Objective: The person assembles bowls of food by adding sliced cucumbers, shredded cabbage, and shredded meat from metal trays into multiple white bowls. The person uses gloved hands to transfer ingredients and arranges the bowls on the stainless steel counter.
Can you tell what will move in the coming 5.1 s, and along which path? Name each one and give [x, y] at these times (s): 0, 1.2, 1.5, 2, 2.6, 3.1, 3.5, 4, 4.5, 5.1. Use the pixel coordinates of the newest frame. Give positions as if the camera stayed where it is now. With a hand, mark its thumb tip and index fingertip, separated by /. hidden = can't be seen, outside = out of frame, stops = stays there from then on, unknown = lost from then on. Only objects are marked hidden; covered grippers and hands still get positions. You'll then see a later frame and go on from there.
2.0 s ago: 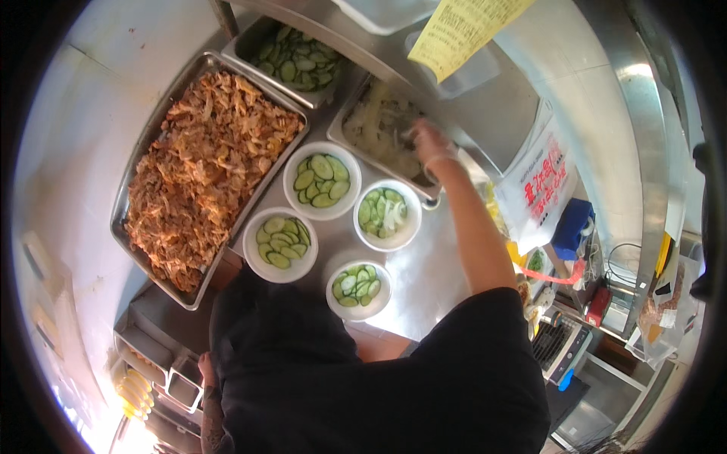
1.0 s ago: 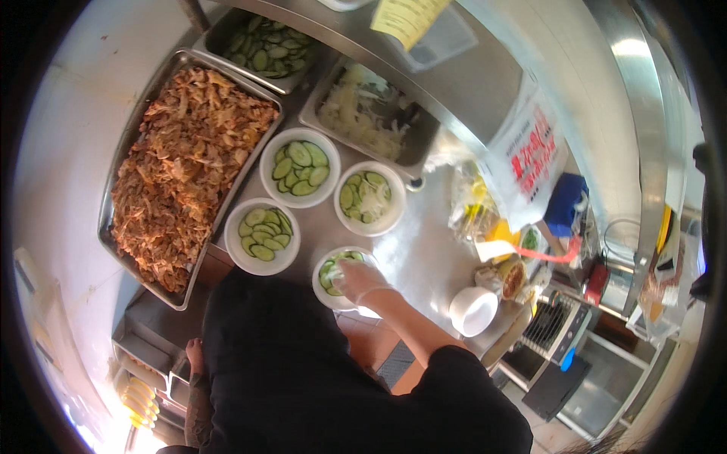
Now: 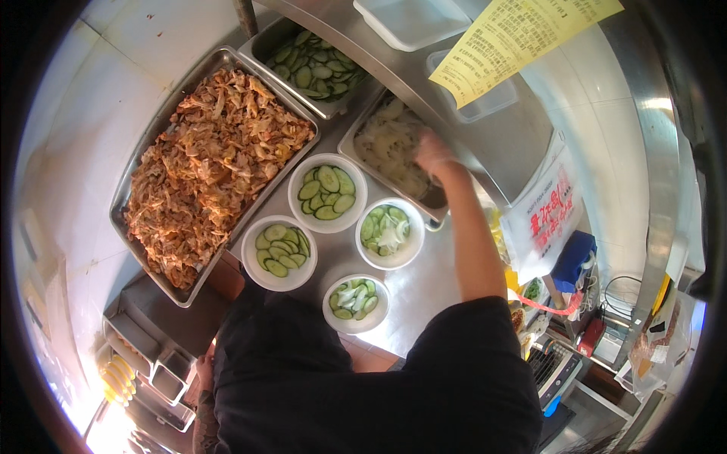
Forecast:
handful of sliced onion: hidden hidden hidden [403, 153] [406, 160] [334, 187] [335, 193] stops
left hand: [206, 353]/[210, 356] [203, 347]/[207, 347] [203, 348]/[206, 349] [202, 340]/[206, 341] [207, 343]/[210, 344] [198, 325]/[204, 325] [207, 297]/[214, 298] [207, 319]/[212, 321] [215, 320]/[218, 322] [211, 315]/[214, 317]
right hand: [411, 144]/[415, 134] [390, 140]/[386, 126] [405, 158]/[401, 150] [400, 155]/[394, 147] [400, 162]/[405, 146] [344, 187]/[347, 174] [350, 194]/[348, 185] [376, 183]/[374, 174] [405, 143]/[405, 129] [390, 139]/[393, 131]

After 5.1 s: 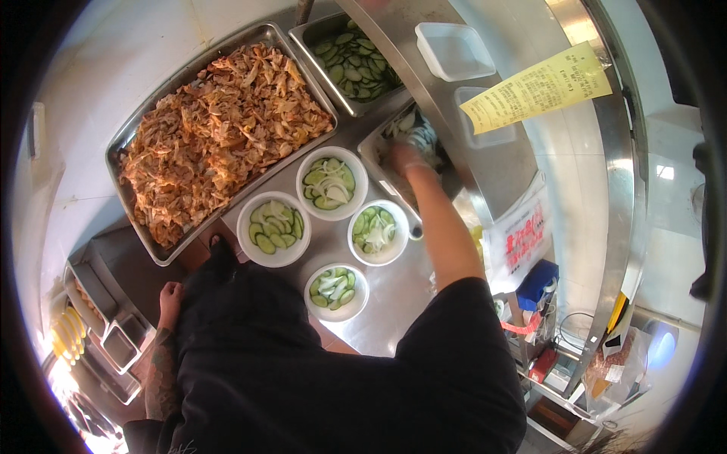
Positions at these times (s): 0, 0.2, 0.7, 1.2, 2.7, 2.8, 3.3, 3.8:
handful of sliced onion: [400, 149] [417, 148] [281, 215] [278, 225] stops
handful of sliced onion: hidden hidden hidden hidden [412, 151] [421, 163] [391, 272] [339, 287]
left hand: [179, 283]/[181, 287] [179, 282]/[182, 285] [165, 278]/[169, 282] [164, 301]/[167, 304] [164, 285]/[167, 289] [165, 280]/[167, 283] [170, 255]/[172, 259] [171, 261]/[172, 264]
right hand: [391, 150]/[395, 144] [414, 147]/[417, 142] [280, 215]/[287, 213] [310, 211]/[310, 210] [405, 163]/[403, 156] [417, 167]/[418, 160] [387, 263]/[391, 250] [349, 287]/[351, 279]

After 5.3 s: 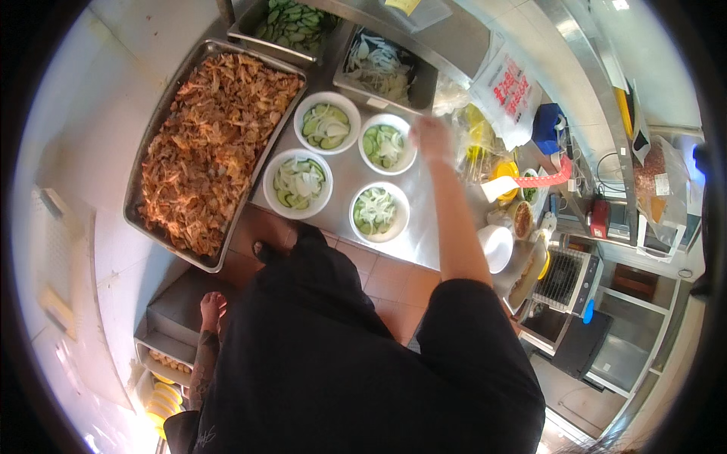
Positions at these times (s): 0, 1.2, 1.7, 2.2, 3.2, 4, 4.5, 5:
left hand: [216, 294]/[220, 295] [225, 320]/[229, 317] [232, 246]/[231, 253] [198, 250]/[202, 252] [219, 308]/[224, 307] [215, 311]/[220, 311] [223, 316]/[228, 317] [231, 320]/[235, 320]
right hand: [413, 128]/[412, 128] [229, 148]/[227, 132] [215, 140]/[231, 131] [182, 132]/[180, 115] [208, 115]/[204, 107] [246, 72]/[250, 68] [231, 65]/[232, 58] [239, 107]/[235, 97]

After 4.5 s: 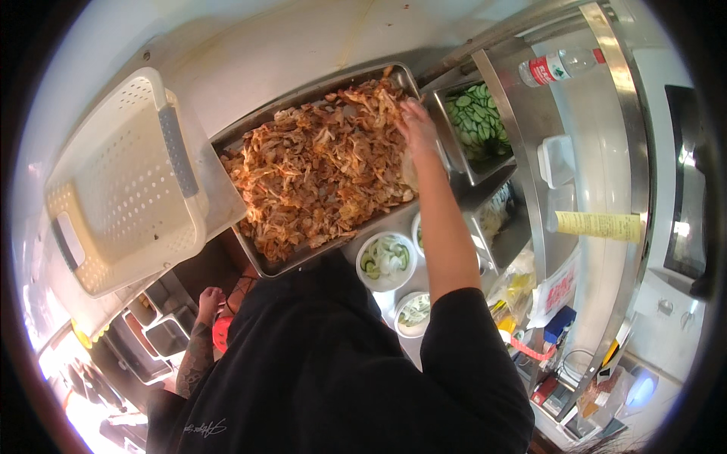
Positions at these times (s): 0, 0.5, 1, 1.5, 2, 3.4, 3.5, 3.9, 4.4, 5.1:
left hand: [216, 286]/[220, 290] [221, 295]/[225, 297] [225, 275]/[230, 278] [255, 261]/[256, 260] [258, 261]/[258, 257] [238, 263]/[242, 263] [241, 262]/[244, 262] [235, 297]/[238, 298] [237, 273]/[241, 273] [233, 287]/[235, 286]
right hand: [407, 112]/[409, 104] [380, 150]/[381, 135] [335, 151]/[333, 135] [372, 125]/[383, 117] [353, 161]/[353, 148] [320, 158]/[317, 147] [318, 150]/[316, 143] [319, 183]/[323, 169] [297, 165]/[303, 157] [349, 139]/[350, 139]

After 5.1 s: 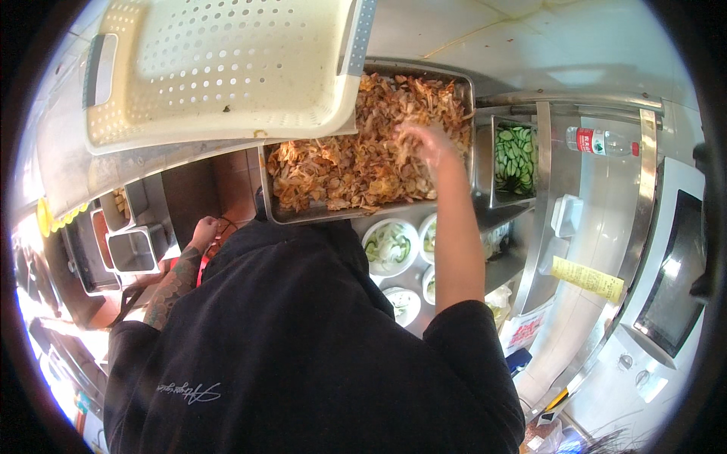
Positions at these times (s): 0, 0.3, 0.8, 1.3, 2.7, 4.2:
pinch of shredded meat: hidden hidden hidden hidden [344, 118] [442, 234]
left hand: [217, 222]/[219, 223] [230, 208]/[233, 210] [223, 213]/[226, 216] [227, 211]/[230, 214] [219, 197]/[222, 200] [225, 199]/[227, 203]
right hand: [404, 123]/[401, 124] [413, 120]/[416, 127] [423, 119]/[439, 117] [369, 129]/[371, 130] [348, 130]/[352, 128] [449, 218]/[445, 214]

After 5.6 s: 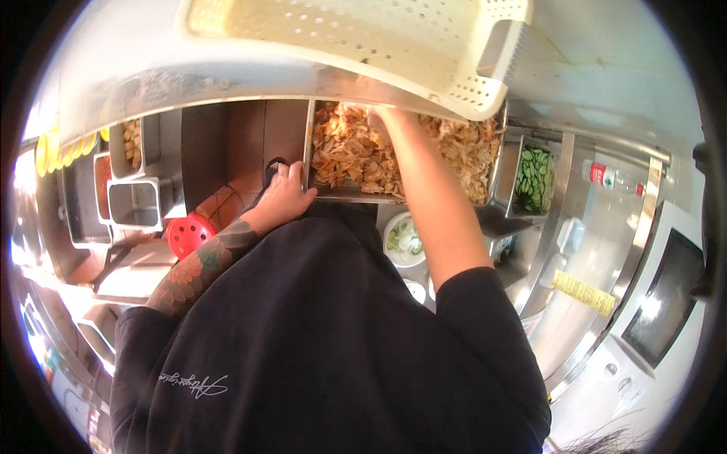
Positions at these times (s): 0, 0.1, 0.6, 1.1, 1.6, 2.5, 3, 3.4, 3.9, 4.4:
pinch of shredded meat: hidden hidden hidden hidden hidden hidden [398, 116] [428, 229] [417, 227] hidden
left hand: [318, 189]/[304, 165] [317, 194]/[302, 172] [318, 188]/[304, 175] [310, 188]/[304, 175] [308, 185]/[303, 175] [298, 175]/[299, 172] [223, 175]/[224, 178] [219, 178]/[219, 180] [310, 172]/[305, 182] [310, 172]/[304, 184]
right hand: [354, 67]/[367, 61] [351, 71]/[366, 61] [386, 87]/[400, 77] [430, 126]/[448, 118] [435, 129]/[440, 113] [425, 132]/[426, 124] [386, 125]/[392, 127] [421, 227]/[428, 221] [345, 141]/[382, 116] [388, 123]/[388, 123]

